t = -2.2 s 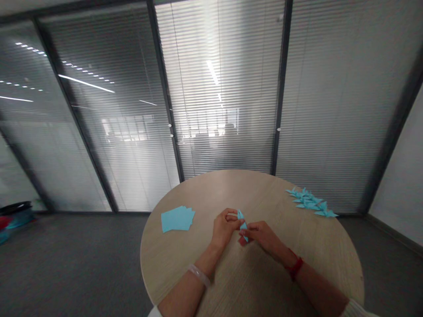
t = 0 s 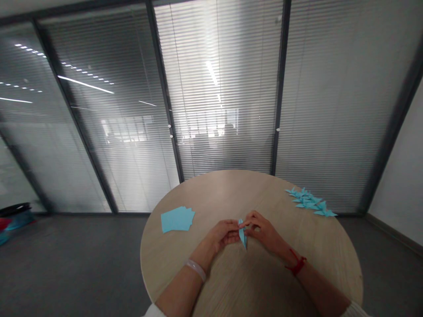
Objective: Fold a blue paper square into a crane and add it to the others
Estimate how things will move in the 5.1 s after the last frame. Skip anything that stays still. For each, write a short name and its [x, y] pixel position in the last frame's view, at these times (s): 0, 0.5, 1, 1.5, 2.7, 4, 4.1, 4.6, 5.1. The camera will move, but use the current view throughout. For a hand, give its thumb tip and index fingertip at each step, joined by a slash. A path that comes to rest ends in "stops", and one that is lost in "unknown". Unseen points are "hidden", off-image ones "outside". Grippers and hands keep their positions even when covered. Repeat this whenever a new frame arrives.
blue folded paper crane: [243, 233] [244, 228] [246, 225] [248, 229] [246, 234] [247, 225] [246, 222] stops
left hand: [243, 228]/[243, 226] [243, 225]/[242, 223] [246, 225]/[241, 218] [247, 223]/[241, 224] [244, 221]/[242, 222] [244, 219]/[249, 221] [245, 220]/[249, 219] [244, 218]/[245, 218] [242, 217]/[244, 217]
right hand: [243, 231]/[240, 229] [244, 224]/[245, 225] [245, 222]/[246, 221] [245, 224]/[248, 223] [241, 233]/[244, 241] [243, 226]/[243, 231] [243, 226]/[242, 229] [243, 225]/[245, 232] [243, 223]/[247, 232]

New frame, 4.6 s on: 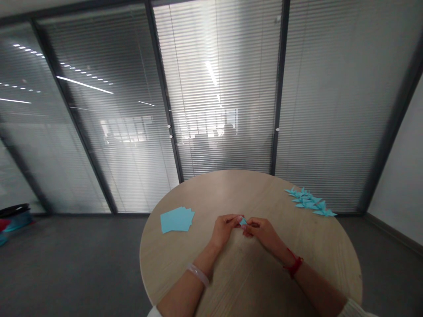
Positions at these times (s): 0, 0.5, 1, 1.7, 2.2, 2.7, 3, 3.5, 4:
blue folded paper crane: [243, 222] [243, 221] [240, 220] [246, 228] [248, 230] [247, 228] [243, 220] stops
right hand: [242, 225]/[244, 232] [242, 223]/[246, 233] [244, 223]/[245, 221] [246, 223]/[246, 221] [246, 222]/[246, 221] [246, 219]/[246, 219] [243, 224]/[243, 223] [243, 225]/[244, 227] [245, 221]/[245, 227]

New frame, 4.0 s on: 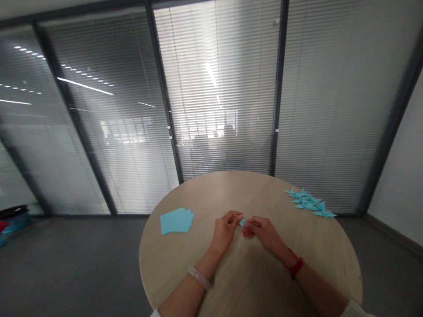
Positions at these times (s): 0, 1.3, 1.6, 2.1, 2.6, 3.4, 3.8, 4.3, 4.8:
left hand: [242, 217]/[244, 216] [245, 225]/[247, 224] [244, 224]/[245, 224] [241, 226]/[242, 225] [244, 226]/[243, 227] [244, 225]/[244, 224] [244, 224]/[245, 225] [245, 226]/[242, 218] [249, 226]/[247, 232]
right hand: [245, 222]/[245, 228] [248, 219]/[248, 220] [248, 221]/[247, 221] [243, 225]/[245, 223] [245, 221]/[246, 223] [246, 221]/[247, 218] [247, 219]/[246, 220] [250, 217]/[249, 218] [248, 220]/[248, 222]

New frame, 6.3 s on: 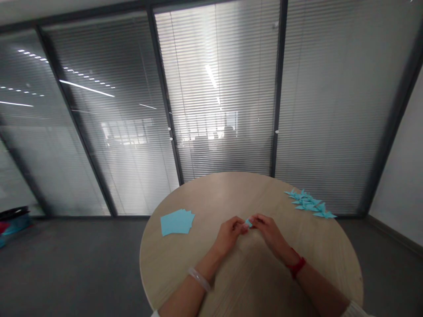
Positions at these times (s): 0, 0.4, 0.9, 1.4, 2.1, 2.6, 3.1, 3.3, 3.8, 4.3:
left hand: [247, 226]/[246, 228] [249, 229]/[249, 227] [248, 227]/[251, 227] [248, 226]/[251, 228] [243, 223]/[244, 225] [242, 224]/[244, 226] [243, 225]/[243, 226] [242, 227]/[244, 227] [242, 223]/[242, 224] [240, 219]/[238, 220]
right hand: [249, 218]/[249, 224] [252, 215]/[249, 220] [253, 215]/[248, 219] [254, 215]/[248, 219] [248, 220]/[248, 223] [248, 219]/[248, 225] [251, 222]/[247, 224] [254, 223]/[251, 225] [255, 221]/[254, 220] [257, 217]/[256, 217]

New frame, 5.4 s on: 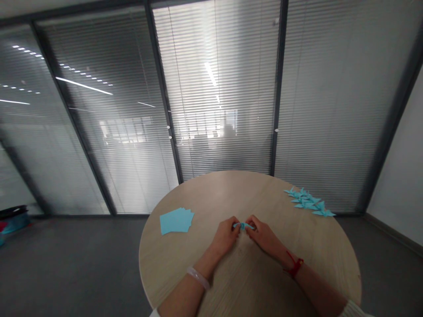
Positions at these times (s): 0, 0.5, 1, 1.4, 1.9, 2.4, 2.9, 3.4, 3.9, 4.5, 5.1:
blue folded paper crane: [243, 226] [244, 224] [245, 220] [245, 222] [247, 224] [246, 222] [245, 221] [245, 215] [246, 217] [240, 226] [241, 227]
left hand: [240, 226]/[242, 230] [242, 220]/[240, 229] [241, 217]/[241, 226] [241, 218]/[240, 227] [242, 219]/[243, 229] [242, 219]/[241, 227] [241, 217]/[240, 229] [235, 215]/[235, 223] [236, 217]/[235, 227] [234, 212]/[242, 215] [242, 219]/[244, 225]
right hand: [245, 227]/[246, 228] [244, 224]/[250, 233] [249, 222]/[249, 229] [249, 223]/[246, 229] [249, 222]/[249, 229] [251, 222]/[250, 229] [251, 224]/[250, 229] [255, 220]/[252, 223] [258, 216]/[258, 223] [252, 226]/[253, 230] [249, 223]/[247, 221]

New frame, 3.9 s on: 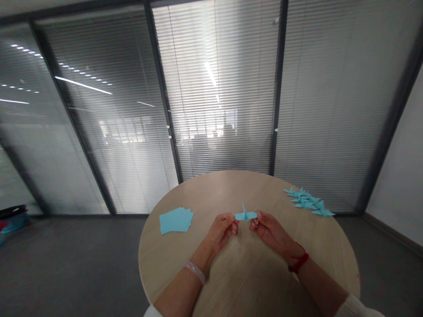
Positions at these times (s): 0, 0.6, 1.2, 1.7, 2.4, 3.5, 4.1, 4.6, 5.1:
blue folded paper crane: [245, 216] [240, 225] [241, 226] [242, 228] [242, 228] [242, 231] [242, 232] [242, 228] [241, 227]
left hand: [236, 216]/[235, 226] [234, 211]/[241, 214] [242, 218]/[244, 224] [243, 219]/[244, 225] [244, 219]/[244, 227] [244, 223]/[243, 232] [247, 226]/[242, 233] [245, 222]/[242, 228] [243, 221]/[240, 226]
right hand: [258, 216]/[258, 223] [251, 225]/[253, 229] [248, 222]/[246, 220] [247, 224]/[246, 224] [247, 224]/[246, 224] [247, 226]/[244, 226] [247, 225]/[245, 226] [247, 223]/[244, 225] [246, 223]/[243, 223]

